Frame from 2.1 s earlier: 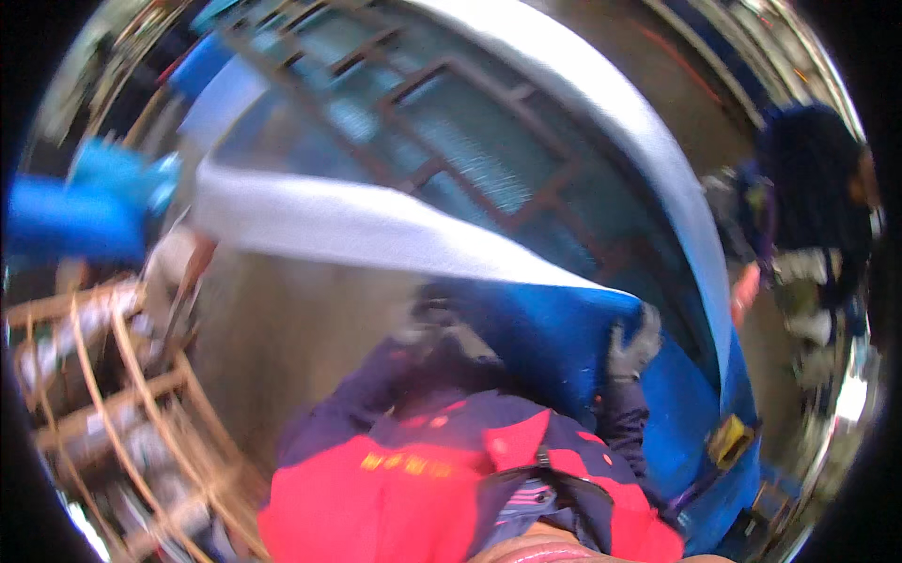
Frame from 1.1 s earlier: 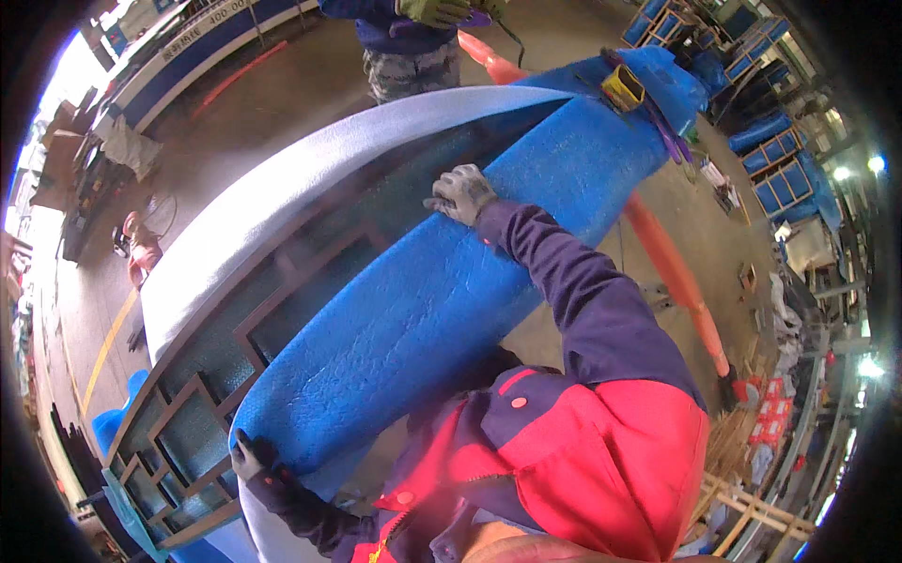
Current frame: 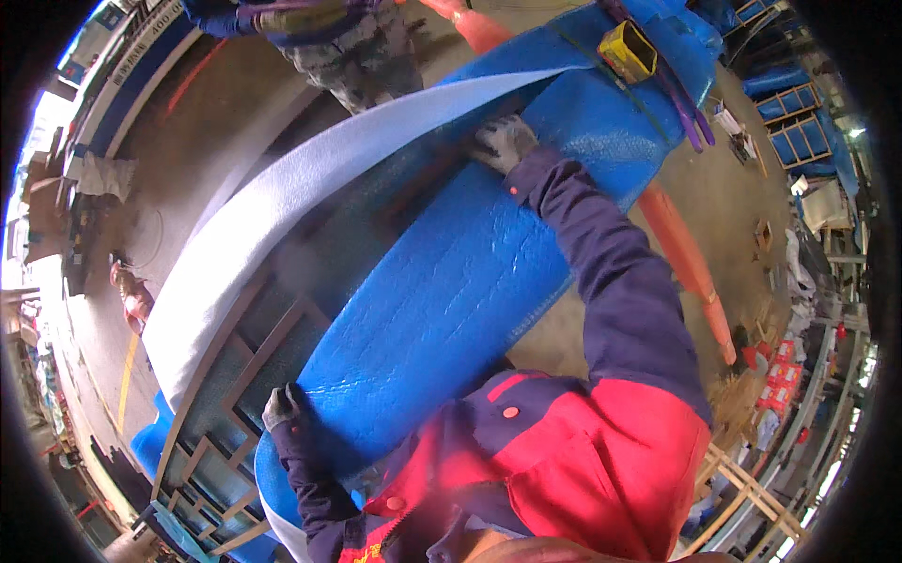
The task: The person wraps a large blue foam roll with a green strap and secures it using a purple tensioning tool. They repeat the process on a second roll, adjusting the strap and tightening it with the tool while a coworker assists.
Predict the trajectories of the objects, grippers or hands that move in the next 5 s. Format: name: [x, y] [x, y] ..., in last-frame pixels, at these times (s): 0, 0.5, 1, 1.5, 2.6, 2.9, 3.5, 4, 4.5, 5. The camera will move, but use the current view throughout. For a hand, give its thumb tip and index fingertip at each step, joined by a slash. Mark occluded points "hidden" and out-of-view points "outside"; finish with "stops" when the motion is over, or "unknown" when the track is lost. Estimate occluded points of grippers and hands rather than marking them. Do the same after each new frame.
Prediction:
blue wrapping sheet with white foam lining: [416, 310] [379, 362] [351, 385] [343, 427] [308, 434] [264, 457] [308, 451] [326, 383] [304, 416] [305, 428]
left hand: [290, 386]/[288, 396] [295, 373]/[292, 379] [309, 361]/[310, 361] [297, 386]/[290, 376] [177, 329]/[170, 321] [154, 420]/[152, 427] [201, 425]/[170, 403] [219, 402]/[220, 390] [227, 396]/[220, 382] [227, 395]/[221, 384]
right hand: [470, 149]/[480, 136] [208, 236]/[192, 175] [174, 299]/[165, 273] [249, 368]/[248, 355] [219, 356]/[209, 346] [204, 352]/[192, 346] [221, 394]/[221, 389] [283, 439]/[285, 413] [253, 427]/[250, 397] [251, 438]/[209, 406]

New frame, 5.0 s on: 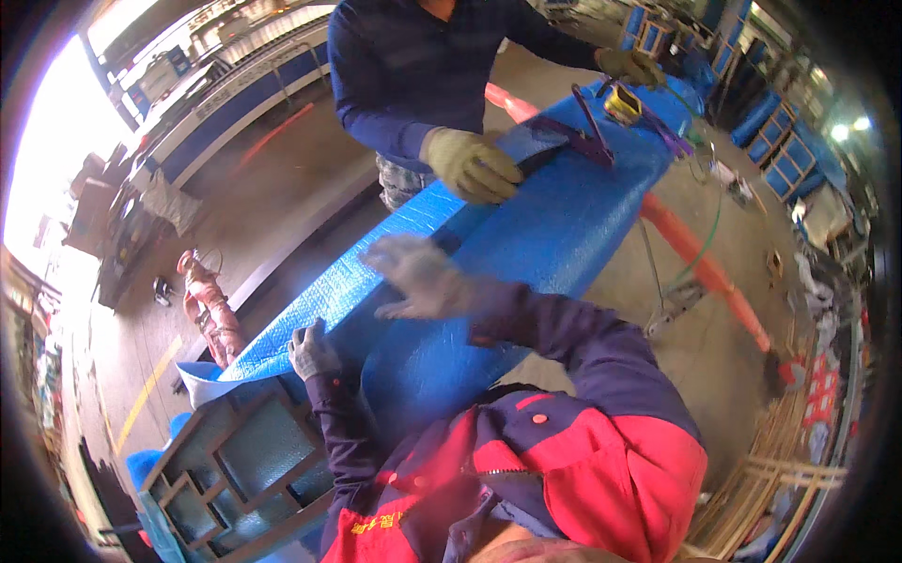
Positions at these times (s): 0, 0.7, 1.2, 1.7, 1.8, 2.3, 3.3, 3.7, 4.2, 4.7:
blue wrapping sheet with white foam lining: [423, 345] [420, 361] [417, 368] [419, 373] [421, 371] [414, 363] [422, 384] [420, 377] [375, 382] [397, 378]
left hand: [323, 337]/[320, 324] [340, 320]/[333, 318] [346, 338]/[343, 334] [335, 331]/[332, 325] [340, 335]/[336, 331] [348, 342]/[345, 336] [410, 518]/[379, 519] outside/[374, 558] [232, 469]/[236, 463] [355, 371]/[342, 361]
right hand: [389, 307]/[370, 250] [363, 303]/[354, 295] [373, 328]/[365, 310] [375, 344]/[380, 326] [376, 345]/[380, 326] [387, 333]/[391, 312] [370, 299]/[372, 303] [361, 294]/[363, 300] [348, 296]/[353, 310] [350, 301]/[353, 304]

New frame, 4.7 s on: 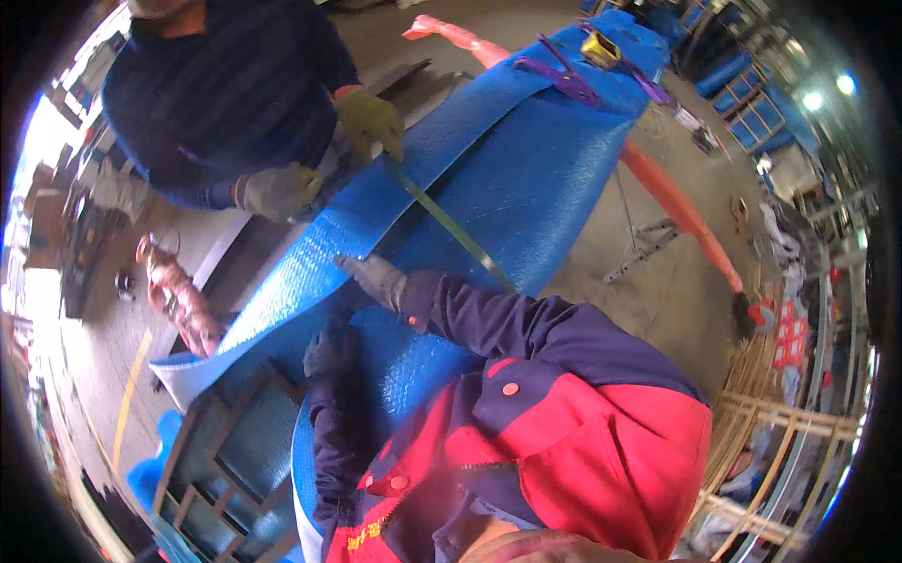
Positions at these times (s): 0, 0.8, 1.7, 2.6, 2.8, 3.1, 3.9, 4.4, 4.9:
blue wrapping sheet with white foam lining: [395, 335] [383, 327] [401, 293] [410, 295] [403, 294] [404, 286] [400, 283] stops
left hand: [348, 335]/[331, 326] [327, 291]/[315, 278] [333, 309]/[329, 300] [332, 312]/[327, 300] [332, 305]/[328, 297] [333, 303]/[330, 295] stops
right hand: [336, 257]/[337, 261] [347, 295]/[359, 273] [467, 179]/[465, 157] [456, 182]/[439, 157] [440, 190]/[426, 171] [443, 185]/[430, 172] stops

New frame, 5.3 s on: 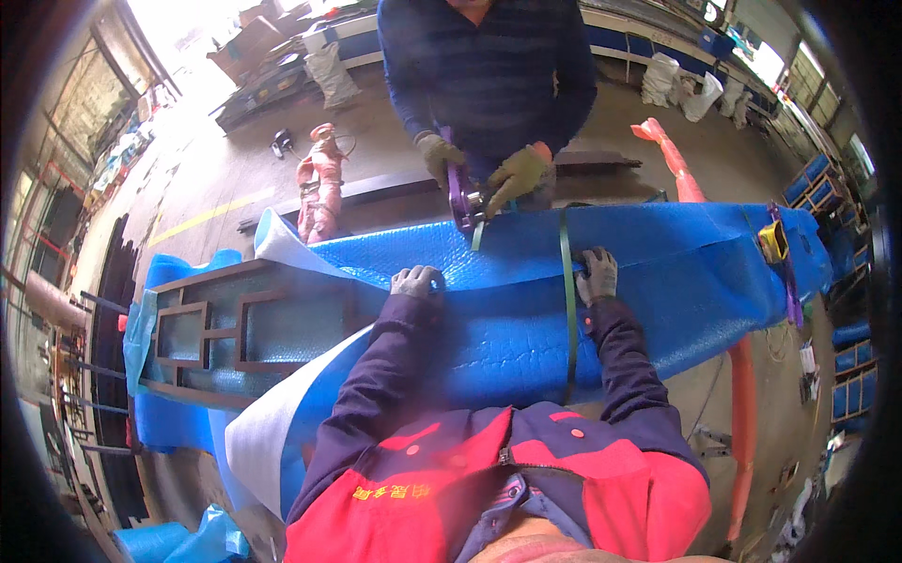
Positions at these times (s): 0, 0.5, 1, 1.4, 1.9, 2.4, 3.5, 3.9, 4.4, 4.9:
blue wrapping sheet with white foam lining: [490, 312] [490, 311] [491, 311] [492, 311] [492, 313] [494, 316] [512, 323] [513, 321] [491, 321] [524, 309]
left hand: [438, 289]/[439, 282] [437, 290]/[440, 283] [439, 285]/[438, 282] [439, 285]/[439, 281] [437, 287]/[439, 282] [458, 297]/[455, 264] [470, 289]/[474, 283] [470, 289]/[471, 284] [445, 296]/[449, 291] [444, 297]/[446, 296]
right hand: [579, 273]/[581, 253] [582, 274]/[583, 253] [581, 274]/[583, 255] [582, 274]/[582, 256] [582, 274]/[584, 256] [582, 272]/[585, 250] [566, 274]/[569, 256] [662, 277]/[678, 264] [746, 243]/[756, 239] [731, 247]/[735, 248]

